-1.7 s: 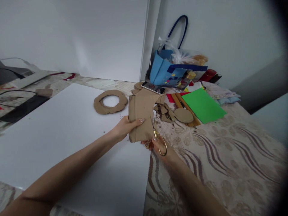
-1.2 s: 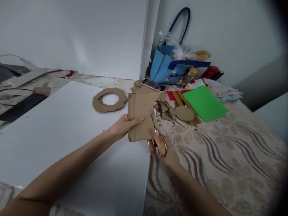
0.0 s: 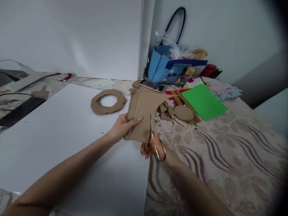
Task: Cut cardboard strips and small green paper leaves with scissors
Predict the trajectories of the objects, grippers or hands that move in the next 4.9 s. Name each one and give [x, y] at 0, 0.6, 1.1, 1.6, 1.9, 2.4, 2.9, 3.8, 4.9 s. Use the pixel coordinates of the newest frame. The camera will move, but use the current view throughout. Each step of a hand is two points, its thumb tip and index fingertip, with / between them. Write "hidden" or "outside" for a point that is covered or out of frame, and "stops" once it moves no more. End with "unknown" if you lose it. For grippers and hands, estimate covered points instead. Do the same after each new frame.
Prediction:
gold-handled scissors: [152, 136] [161, 143] [162, 128] [162, 129] [162, 130] [160, 132] [161, 139] [156, 138] [158, 137]
cardboard sheet with a pointed corner: [142, 115] [126, 102] [144, 121] [146, 125] [147, 125] [141, 117] [140, 124] [136, 128] [134, 119]
left hand: [142, 120]/[140, 120] [127, 103]/[125, 105] [145, 123]/[144, 123] [147, 126]/[147, 127] [147, 124]/[147, 126] [142, 120]/[143, 119] [138, 127]/[141, 125] [134, 131]/[139, 129] [133, 121]/[136, 120]
right hand: [156, 133]/[142, 144] [160, 139]/[154, 149] [162, 127]/[157, 138] [160, 128]/[152, 135] [162, 127]/[151, 132] [160, 130]/[158, 146] [162, 140]/[155, 147] [154, 144]/[161, 152] [157, 137]/[152, 144]

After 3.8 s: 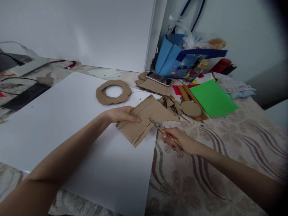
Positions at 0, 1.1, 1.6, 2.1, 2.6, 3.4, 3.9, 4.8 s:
gold-handled scissors: [162, 130] [165, 129] [176, 122] [173, 120] [171, 123] [166, 131] [163, 132] [173, 116]
cardboard sheet with a pointed corner: [142, 119] [141, 110] [143, 101] [149, 109] [149, 112] [145, 115] [142, 119] [144, 108]
narrow cardboard strip: hidden hidden [153, 114] [160, 122] [159, 124] [147, 132] [144, 136] [151, 121]
left hand: [141, 122]/[145, 120] [140, 112]/[142, 111] [143, 105]/[143, 103] [150, 112]/[149, 111] [149, 112]/[149, 113] [144, 116]/[146, 115] [144, 121]/[146, 120] [145, 108]/[143, 108]
right hand: [160, 136]/[167, 144] [165, 129]/[157, 136] [163, 122]/[161, 121] [159, 122]/[161, 124] [159, 125]/[159, 127] [164, 134]/[161, 141] [159, 137]/[163, 146] [161, 120]/[159, 118]

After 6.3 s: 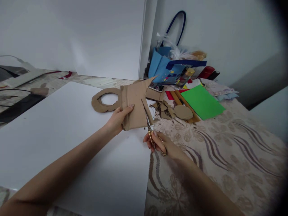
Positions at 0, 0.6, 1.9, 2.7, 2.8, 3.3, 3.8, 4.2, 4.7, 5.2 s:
gold-handled scissors: [151, 131] [154, 124] [156, 128] [156, 128] [155, 132] [153, 137] [163, 128] [164, 125] [169, 124] [173, 122]
cardboard sheet with a pointed corner: [134, 106] [137, 111] [142, 116] [126, 113] stops
narrow cardboard strip: [148, 112] [151, 117] [155, 120] [157, 135] [155, 139] [152, 147] [135, 114] [145, 132] [148, 133] [152, 130]
left hand: [135, 106]/[134, 107] [140, 111]/[140, 110] [145, 117]/[144, 115] [129, 111]/[125, 98] [135, 114]/[134, 100] [149, 138]/[148, 135] [134, 111]/[137, 111] [151, 133]/[153, 124] [144, 129]/[142, 131] [145, 114]/[148, 115]
right hand: [150, 130]/[145, 142] [152, 126]/[150, 131] [152, 122]/[149, 131] [164, 126]/[150, 139] [164, 129]/[147, 144] [171, 131]/[143, 152] [177, 127]/[156, 139] [155, 130]/[155, 130] [160, 127]/[160, 128] [165, 125]/[165, 126]

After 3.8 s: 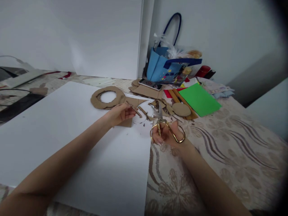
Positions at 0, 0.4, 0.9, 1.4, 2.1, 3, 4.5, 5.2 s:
gold-handled scissors: [162, 122] [163, 120] [167, 120] [172, 118] [170, 119] [164, 120] [155, 130] [158, 128]
short cardboard strip: [143, 111] [143, 111] [143, 111] [145, 108] [154, 127] [146, 119] stops
narrow cardboard strip: [135, 110] [146, 129] [148, 129] [154, 127] [157, 134] [150, 121] stops
left hand: [133, 108]/[136, 108] [150, 128]/[152, 120] [144, 125]/[142, 127] [144, 111]/[147, 112] [154, 131]/[154, 130] [149, 124]/[147, 125] [147, 123]/[147, 124] [149, 121]/[149, 122]
right hand: [175, 121]/[155, 133] [154, 124]/[154, 125] [159, 123]/[159, 124] [164, 121]/[164, 121] [163, 122]/[162, 122] [164, 120]/[159, 125] [154, 130]/[152, 138] [158, 127]/[155, 139]

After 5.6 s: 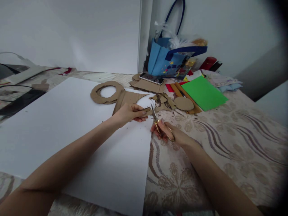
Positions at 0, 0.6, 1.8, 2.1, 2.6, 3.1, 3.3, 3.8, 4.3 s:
gold-handled scissors: [158, 122] [157, 122] [166, 115] [167, 115] [167, 115] [166, 115] [166, 116] [164, 116] [161, 118]
short cardboard strip: [144, 111] [145, 112] [142, 96] [143, 96] [144, 96] [145, 96] [145, 97] [144, 100] [144, 100]
narrow cardboard strip: [148, 113] [149, 113] [144, 98] [144, 101] stops
left hand: [148, 114]/[147, 115] [149, 115]/[149, 116] [144, 96]/[145, 95] [139, 96]/[144, 95] [142, 97]/[143, 98] [145, 102]/[143, 102] [143, 102]/[144, 103] [123, 104]/[120, 103] [122, 109]/[119, 109]
right hand: [157, 120]/[154, 133] [157, 121]/[154, 134] [165, 112]/[163, 125] [166, 111]/[164, 124] [165, 112]/[164, 125] [165, 112]/[164, 125] [165, 112]/[163, 126] [163, 114]/[162, 127] [160, 116]/[159, 129]

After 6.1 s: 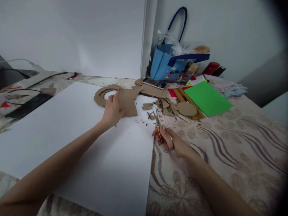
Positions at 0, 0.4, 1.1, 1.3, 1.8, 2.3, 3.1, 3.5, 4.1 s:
gold-handled scissors: [159, 127] [160, 127] [160, 128] [160, 127] [159, 127] [159, 127] [160, 127] [165, 123] [169, 122]
cardboard sheet with a pointed corner: [127, 103] [128, 101] [128, 101] [128, 101] [128, 101] [128, 101] [130, 103] [133, 104] [148, 113]
short cardboard strip: [148, 104] [148, 105] [137, 109] [135, 110] [135, 110] [135, 111] [139, 110] [141, 111] [157, 127]
left hand: [126, 110]/[122, 97] [149, 108]/[148, 107] [138, 110]/[136, 112] [136, 109]/[133, 113] [135, 114]/[138, 107] [133, 111]/[130, 102] [128, 111]/[125, 108] [129, 111]/[127, 109] [142, 121]/[139, 119]
right hand: [160, 126]/[154, 137] [160, 125]/[155, 137] [160, 125]/[155, 136] [160, 125]/[155, 136] [160, 125]/[154, 136] [160, 126]/[155, 137] [160, 126]/[155, 137] [160, 124]/[157, 131] [163, 121]/[162, 130]

